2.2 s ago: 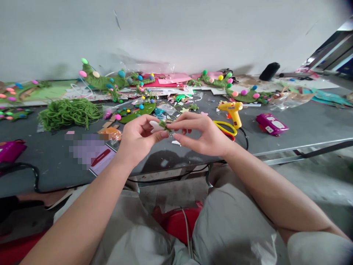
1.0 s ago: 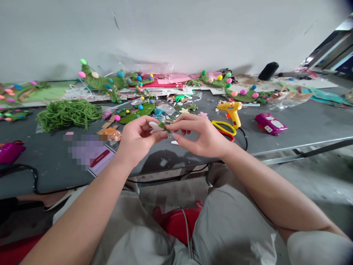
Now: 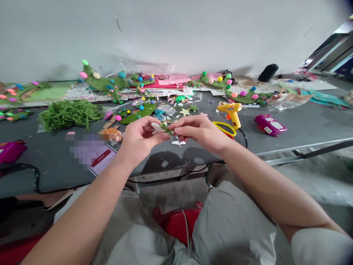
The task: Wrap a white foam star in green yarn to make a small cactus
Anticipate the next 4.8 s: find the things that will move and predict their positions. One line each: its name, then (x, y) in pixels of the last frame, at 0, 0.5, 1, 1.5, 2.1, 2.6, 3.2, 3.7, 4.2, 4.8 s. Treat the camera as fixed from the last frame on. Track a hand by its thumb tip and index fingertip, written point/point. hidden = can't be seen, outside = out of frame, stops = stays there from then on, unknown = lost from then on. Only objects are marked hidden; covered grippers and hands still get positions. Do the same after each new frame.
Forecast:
white foam star partly wrapped in green yarn: (161, 128) (160, 129) (160, 129) (168, 123) (168, 128) (166, 128) (157, 126) (151, 139) (163, 151) (170, 150)
left hand: (173, 137)/(161, 128) (170, 136)/(159, 130) (170, 135)/(160, 129) (157, 137)/(162, 128) (168, 131)/(166, 133) (166, 129)/(163, 128) (153, 122)/(152, 121) (152, 139)/(150, 138) (165, 152)/(161, 148) (168, 149)/(169, 149)
right hand: (175, 132)/(169, 131) (174, 122)/(177, 129) (171, 134)/(168, 133) (176, 124)/(176, 125) (171, 127)/(173, 131) (170, 126)/(173, 131) (190, 112)/(195, 123) (186, 125)/(192, 128) (195, 111)/(194, 118) (196, 114)/(195, 115)

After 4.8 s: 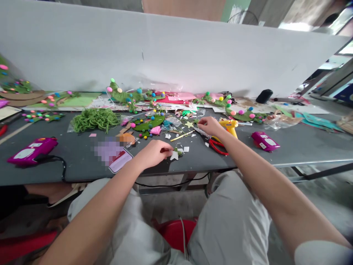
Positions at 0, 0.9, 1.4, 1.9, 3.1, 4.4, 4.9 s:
green yarn strand: hidden (191, 93) (190, 98) (188, 103) (163, 132) hidden (194, 139)
left hand: (173, 153)/(174, 154) (172, 151)/(168, 158) (171, 151)/(171, 155) (170, 151)/(168, 158) (111, 121)/(110, 121) unknown
right hand: (199, 127)/(198, 128) (193, 95)/(192, 94) (182, 124)/(183, 121) (184, 97)/(187, 92) (167, 134)/(166, 134) (155, 131)/(163, 141) (194, 139)/(199, 142)

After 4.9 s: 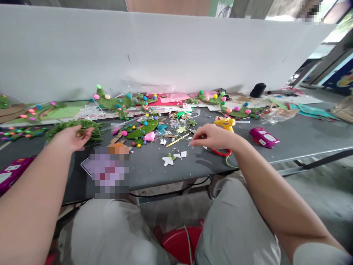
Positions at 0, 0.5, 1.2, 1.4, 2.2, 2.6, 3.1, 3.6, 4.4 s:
white foam star partly wrapped in green yarn: (168, 160) (168, 160) (169, 157) (170, 152) (170, 149) (170, 149) (171, 148) (163, 143) (165, 145)
green yarn strand: (191, 143) (186, 138) (179, 155) (180, 149) (177, 143) (176, 142) (177, 141) (168, 146) (172, 143)
left hand: (89, 123)/(89, 124) (158, 151)/(155, 148) (171, 160)/(165, 157) (174, 154)/(170, 154) (174, 153)/(168, 149) (174, 152)/(165, 150) (174, 152)/(165, 148) (167, 145)/(161, 142) (173, 149)/(167, 142)
right hand: (191, 145)/(196, 147) (185, 137)/(185, 138) (189, 157)/(181, 158) (187, 151)/(181, 151) (177, 143)/(178, 144) (177, 143)/(178, 144) (177, 142)/(178, 142) (171, 149)/(168, 144) (175, 142)/(174, 144)

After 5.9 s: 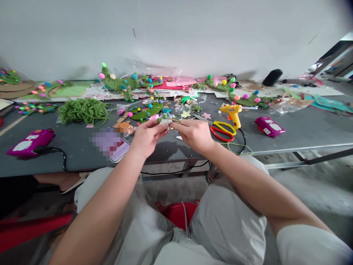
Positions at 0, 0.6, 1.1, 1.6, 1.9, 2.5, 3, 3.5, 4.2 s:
white foam star partly wrapped in green yarn: (165, 121) (172, 129) (175, 127) (177, 130) (173, 132) (169, 127) (174, 133) (176, 139) (174, 135)
green yarn strand: (170, 125) (177, 130) (181, 133) (182, 131) (179, 131) (173, 130) (180, 136) (181, 139) (182, 133)
left hand: (169, 125)/(165, 122) (174, 133)/(172, 129) (179, 131)/(173, 125) (180, 133)/(178, 128) (174, 137)/(174, 131) (172, 129)/(168, 126) (177, 137)/(173, 130) (180, 144)/(179, 139) (177, 139)/(173, 134)
right hand: (179, 127)/(171, 126) (183, 131)/(175, 132) (185, 139)/(185, 142) (183, 134)/(178, 123) (181, 129)/(180, 133) (181, 136)/(175, 133) (181, 138)/(179, 140) (183, 138)/(183, 140) (183, 131)/(185, 133)

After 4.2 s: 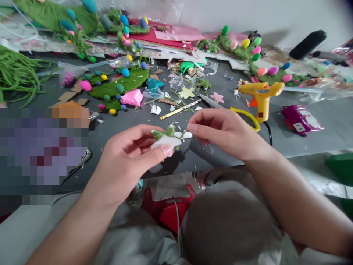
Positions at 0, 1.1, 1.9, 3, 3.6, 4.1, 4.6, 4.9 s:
white foam star partly wrapped in green yarn: (167, 139) (175, 150) (176, 151) (164, 137) (163, 142) (175, 157) (168, 144) (164, 141)
green yarn strand: (184, 134) (182, 142) (177, 142) (175, 143) (175, 152) (183, 150) (177, 147) (174, 146)
left hand: (173, 148)/(165, 135) (165, 155)/(179, 145) (163, 158)/(184, 150) (171, 135)/(169, 136) (171, 141)/(173, 146) (184, 160)/(183, 162) (181, 150)/(177, 145) (174, 139)/(171, 143)
right hand: (187, 132)/(190, 134) (185, 141)/(185, 150) (181, 148)/(179, 148) (168, 151)/(178, 145) (180, 157)/(179, 157) (187, 150)/(187, 156) (184, 149)/(178, 154) (187, 156)/(184, 161)

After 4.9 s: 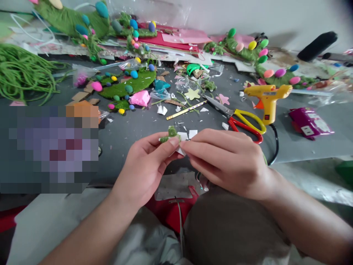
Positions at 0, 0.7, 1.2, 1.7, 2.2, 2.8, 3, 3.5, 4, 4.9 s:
white foam star partly wrapped in green yarn: (173, 140) (181, 154) (174, 141) (178, 147) (177, 147) (173, 142) (175, 147) (175, 146) (169, 140) (179, 145)
green yarn strand: (181, 145) (189, 148) (183, 145) (188, 147) (185, 147) (182, 140) (186, 149) (183, 143) (179, 139) (187, 143)
left hand: (182, 138)/(179, 143) (189, 159)/(189, 157) (182, 144)/(179, 143) (185, 149)/(186, 151) (186, 151)/(184, 150) (180, 137)/(173, 149) (182, 145)/(181, 149) (185, 150)/(182, 150) (179, 138)/(176, 143) (186, 151)/(185, 148)
right hand: (194, 155)/(191, 160) (195, 152)/(188, 154) (191, 148)/(185, 151) (195, 150)/(188, 155) (192, 149)/(189, 155) (196, 151)/(187, 153) (195, 150)/(188, 156) (187, 145)/(186, 149) (196, 148)/(181, 150) (190, 142)/(189, 147)

